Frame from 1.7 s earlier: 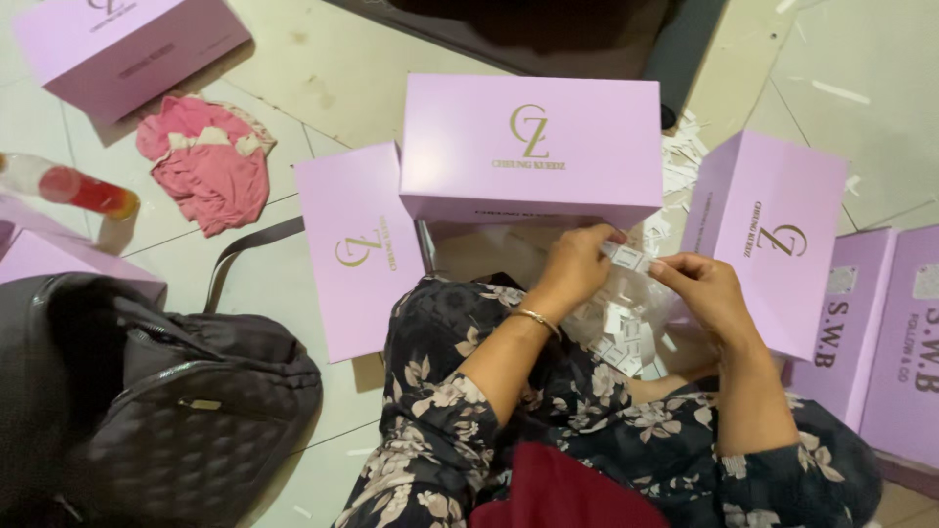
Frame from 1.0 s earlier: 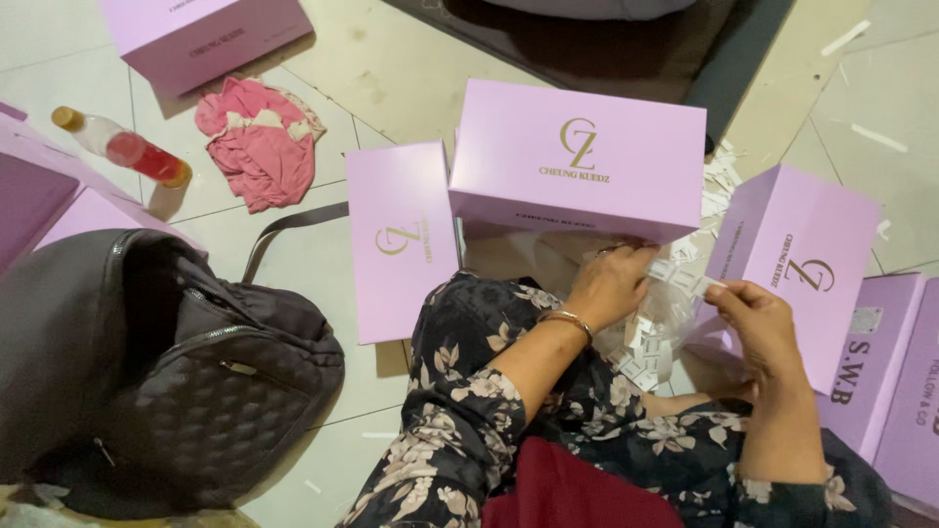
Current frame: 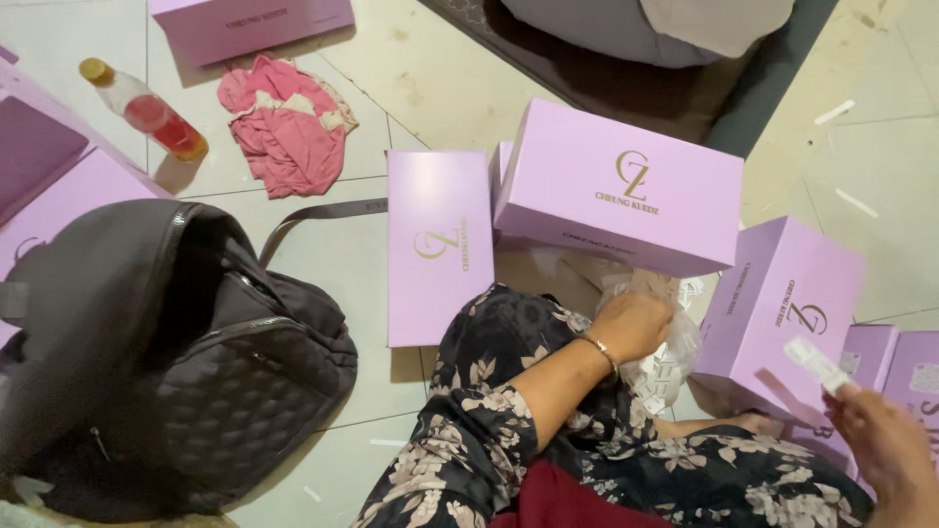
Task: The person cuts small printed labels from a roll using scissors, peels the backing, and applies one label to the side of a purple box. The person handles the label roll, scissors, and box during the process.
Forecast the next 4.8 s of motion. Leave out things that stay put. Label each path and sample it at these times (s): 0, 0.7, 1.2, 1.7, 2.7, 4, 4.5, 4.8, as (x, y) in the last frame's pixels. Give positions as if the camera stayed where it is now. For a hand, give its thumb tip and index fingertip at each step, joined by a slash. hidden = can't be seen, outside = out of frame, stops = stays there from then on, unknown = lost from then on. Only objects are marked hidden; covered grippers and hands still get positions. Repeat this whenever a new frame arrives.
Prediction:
white printed label strip: (817, 365) (815, 375) (829, 362) (828, 202) (829, 227) (824, 240) (758, 249) (739, 251)
left hand: (669, 322)/(663, 321) (634, 363)/(643, 352) (644, 361)/(657, 349) (634, 333)/(638, 328) outside (788, 229)/(784, 207) (748, 213)/(745, 201) (767, 236)/(762, 225)
right hand: (838, 366)/(827, 378) (828, 367)/(828, 379) (851, 359)/(853, 371) (855, 232)/(856, 230) (855, 245)/(863, 246) (841, 247)/(867, 239) (790, 264)/(794, 263) (780, 269)/(784, 274)

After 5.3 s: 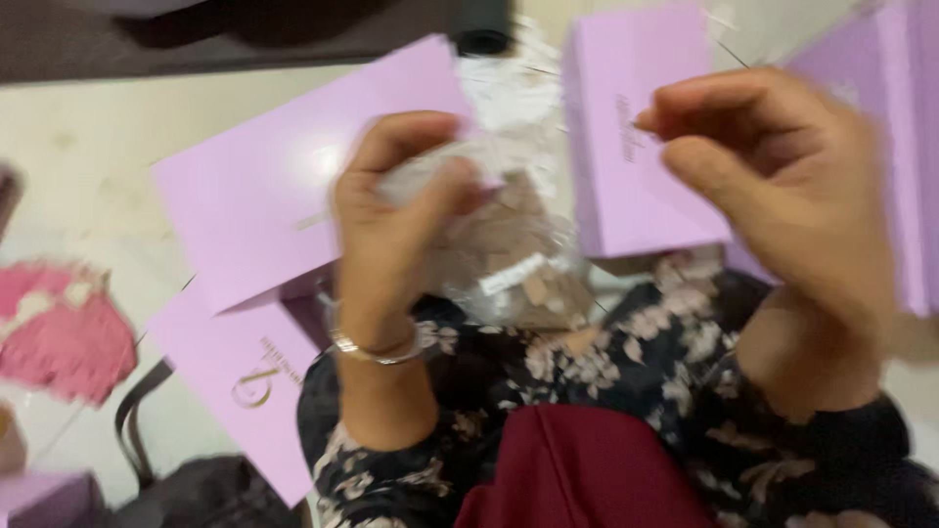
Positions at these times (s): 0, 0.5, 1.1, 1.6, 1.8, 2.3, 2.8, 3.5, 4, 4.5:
white printed label strip: (433, 173) (456, 169) (477, 200) (486, 211) (477, 208) (479, 181) (429, 178) (327, 122) (372, 109) (372, 111)
yellow-handled scissors: hidden (798, 429) (792, 426) (731, 482) (751, 474) (785, 486) outside (660, 87) (496, 184) (483, 208)
left hand: (464, 167)/(447, 130) (472, 174)/(443, 153) (489, 204)/(480, 188) (495, 207)/(495, 199) (493, 200)/(487, 201) (488, 193)/(480, 186) (422, 171)/(424, 157) (342, 129)/(314, 129) (403, 137)/(376, 99) (420, 148)/(371, 96)
right hand: (688, 146)/(680, 114) (803, 445)/(816, 424) (764, 449)/(813, 422) (720, 509)/(718, 456) (746, 495)/(735, 461) (766, 494)/(777, 462) (897, 333)/(922, 291) (736, 187)/(637, 145) (518, 244)/(480, 190) (510, 268)/(467, 217)

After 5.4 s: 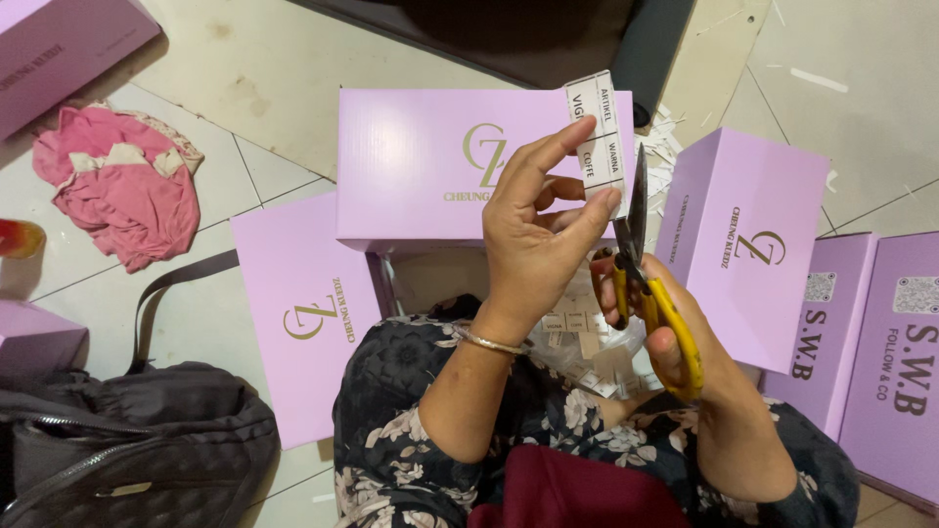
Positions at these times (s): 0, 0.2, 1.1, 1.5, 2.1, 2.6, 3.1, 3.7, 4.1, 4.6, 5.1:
right hand: (668, 340)/(598, 269) (670, 341)/(598, 269) (666, 332)/(599, 268) (665, 336)/(601, 273) (661, 334)/(607, 278) (660, 335)/(613, 282) (663, 329)/(619, 276) (662, 326)/(618, 272) (660, 326)/(617, 273) (655, 335)/(614, 282) (652, 335)/(615, 283)

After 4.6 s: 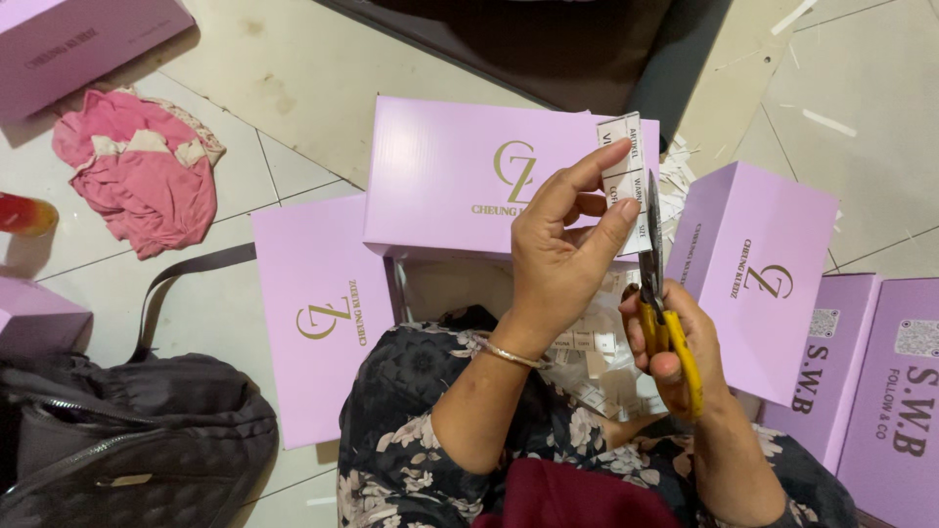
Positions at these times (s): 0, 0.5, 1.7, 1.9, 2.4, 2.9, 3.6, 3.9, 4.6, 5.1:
white printed label strip: (624, 183) (626, 184) (627, 182) (628, 180) (630, 182) (625, 163) (625, 196) (619, 199) (616, 200) (626, 209)
yellow-handled scissors: (653, 295) (653, 295) (650, 290) (651, 288) (655, 293) (653, 281) (646, 303) (643, 307) stops
left hand: (636, 207)/(623, 148) (637, 207)/(627, 147) (637, 204)/(624, 139) (638, 204)/(627, 138) (642, 204)/(626, 142) (638, 187)/(596, 113) (629, 204)/(626, 199) (627, 201)/(623, 202) (624, 199)/(620, 207) (633, 208)/(624, 217)
right hand: (671, 364)/(627, 306) (667, 364)/(627, 308) (671, 361)/(626, 307) (671, 357)/(623, 301) (674, 355)/(629, 299) (660, 348)/(626, 285) (655, 375)/(618, 314) (652, 375)/(616, 315) (647, 378)/(611, 317) (654, 385)/(612, 324)

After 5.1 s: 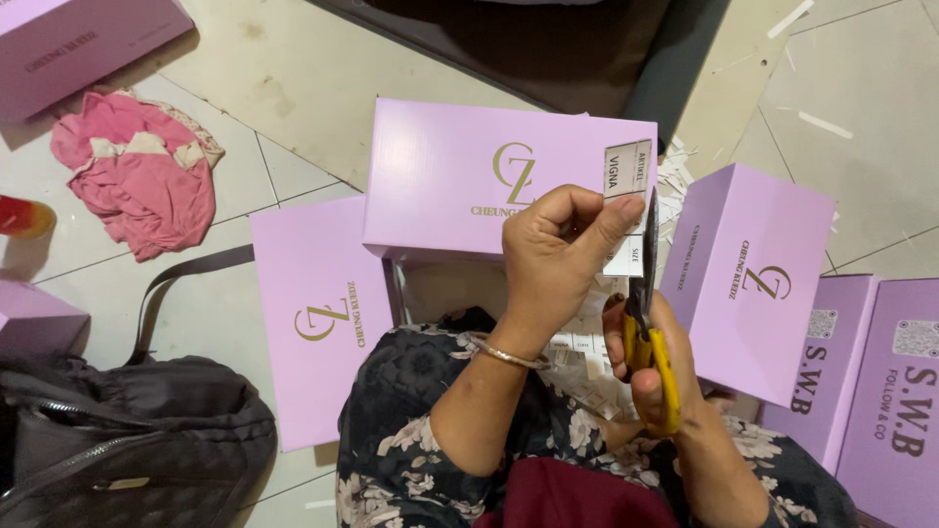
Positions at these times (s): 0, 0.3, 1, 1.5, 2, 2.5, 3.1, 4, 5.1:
white printed label strip: (625, 207) (637, 212) (641, 219) (646, 223) (655, 233) (664, 241) (669, 248) (687, 248) (542, 96)
yellow-handled scissors: (641, 309) (647, 308) (650, 308) (655, 307) (661, 305) (669, 303) (679, 297) (757, 285) (635, 322)
left hand: (631, 206)/(623, 216) (643, 214)/(631, 225) (646, 218)/(636, 232) (651, 222)/(641, 238) (660, 231)/(650, 246) (670, 240)/(659, 252) (678, 247)/(665, 259) (688, 257)/(683, 251) (665, 255)/(541, 117)
right hand: (654, 383)/(611, 323) (663, 379)/(615, 322) (664, 380)/(621, 320) (664, 379)/(620, 320) (661, 354)/(623, 308) (678, 375)/(625, 302) (686, 373)/(631, 290) (675, 317)/(695, 282) (675, 373)/(588, 321)

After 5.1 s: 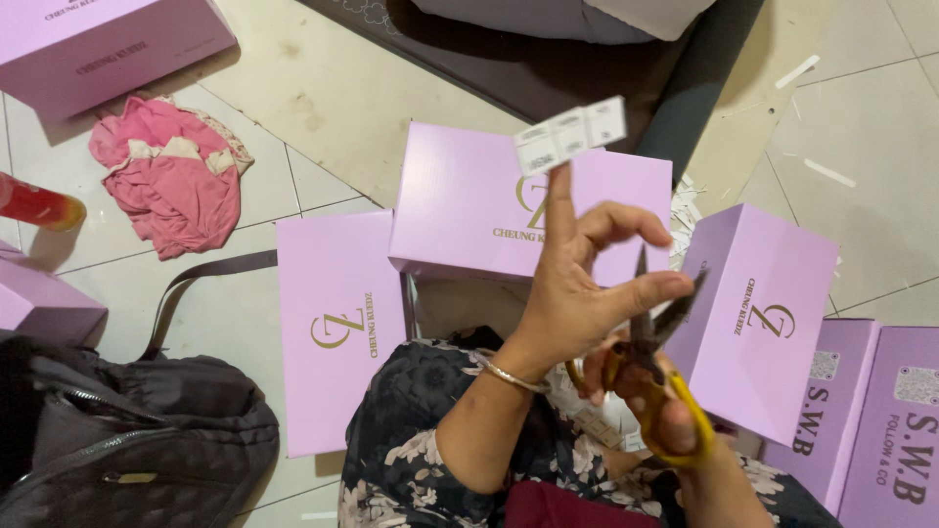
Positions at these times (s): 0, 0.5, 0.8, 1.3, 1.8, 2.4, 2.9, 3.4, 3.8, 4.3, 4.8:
white printed label strip: (571, 135) (610, 144) (596, 149) (689, 271) (700, 307) (690, 313) (671, 275) (681, 279) (684, 280) stops
yellow-handled scissors: (646, 352) (682, 372) (736, 380) (828, 324) (846, 328) (813, 324) (716, 344) (710, 355) (717, 356) (711, 355) (701, 355)
left hand: (680, 289)/(567, 153) (668, 282)/(587, 166) (633, 245)/(592, 163) (693, 297)/(694, 289) (711, 322)/(692, 285) (706, 320)/(713, 304) (679, 292)/(669, 249) (688, 299)/(658, 219) (692, 301)/(660, 214) (693, 303)/(663, 216) (696, 304)/(666, 218)
right hand: (684, 405)/(597, 349) (777, 428)/(641, 361) (847, 451)/(693, 360) (725, 341)/(746, 316) (752, 342)/(772, 318) (749, 354)/(748, 326) (749, 403)/(669, 345) (752, 422)/(650, 335) (758, 405)/(673, 321) (744, 403)/(643, 334) (727, 416)/(657, 357)

